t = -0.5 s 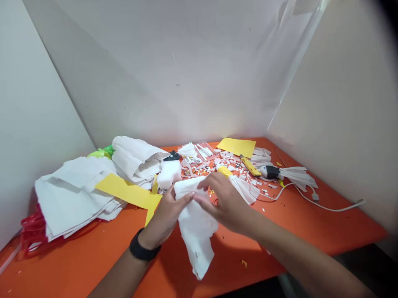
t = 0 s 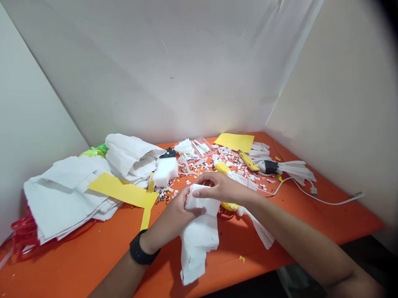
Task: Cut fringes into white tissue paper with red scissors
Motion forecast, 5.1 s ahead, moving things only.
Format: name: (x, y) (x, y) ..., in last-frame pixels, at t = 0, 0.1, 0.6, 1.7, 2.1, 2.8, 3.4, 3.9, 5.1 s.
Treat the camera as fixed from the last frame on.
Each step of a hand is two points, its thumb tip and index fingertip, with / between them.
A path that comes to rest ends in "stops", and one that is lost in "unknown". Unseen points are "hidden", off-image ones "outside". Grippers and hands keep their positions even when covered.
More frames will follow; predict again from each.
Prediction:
white tissue paper sheet: (199, 232) (199, 235) (199, 213) (199, 199) (207, 219) (201, 226) (198, 226) (179, 201) (178, 201)
red scissors: (224, 214) (224, 214) (224, 214) (224, 214) hidden hidden hidden (214, 211) (217, 179)
left hand: (205, 208)/(202, 194) (205, 212)/(204, 196) (202, 211)/(202, 208) (197, 204)/(200, 206) (207, 225)/(209, 214) (204, 206)/(200, 218) (202, 200)/(203, 201) (174, 177)/(173, 173) (169, 179)/(163, 184)
right hand: (194, 195)/(196, 190) (194, 199)/(200, 197) (207, 172)/(212, 179) (213, 171)/(215, 175) (210, 190)/(214, 193) (203, 188)/(214, 193) (201, 191)/(210, 197) (219, 194)/(222, 196) (213, 179)/(215, 176)

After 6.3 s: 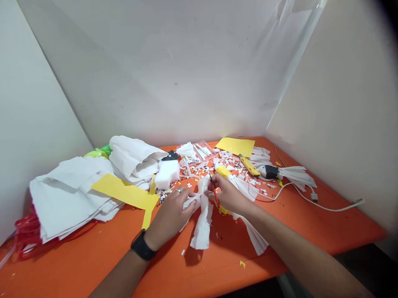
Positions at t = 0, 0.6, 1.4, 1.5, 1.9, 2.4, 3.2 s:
white tissue paper sheet: (202, 211) (202, 196) (192, 204) (189, 207) (193, 199) (196, 212) (195, 216)
red scissors: (214, 191) (230, 171) (227, 200) (227, 191) (238, 179) stops
left hand: (194, 200)/(196, 200) (177, 197)/(176, 191) (180, 199)/(178, 204) (179, 193)/(175, 200) (167, 184)/(164, 192) (167, 208)/(174, 186) (178, 204)/(176, 206)
right hand: (206, 193)/(211, 188) (224, 180)/(224, 178) (222, 215)/(222, 192) (221, 204)/(224, 187) (231, 180)/(233, 176) (230, 175)/(237, 172) (229, 182)/(231, 174)

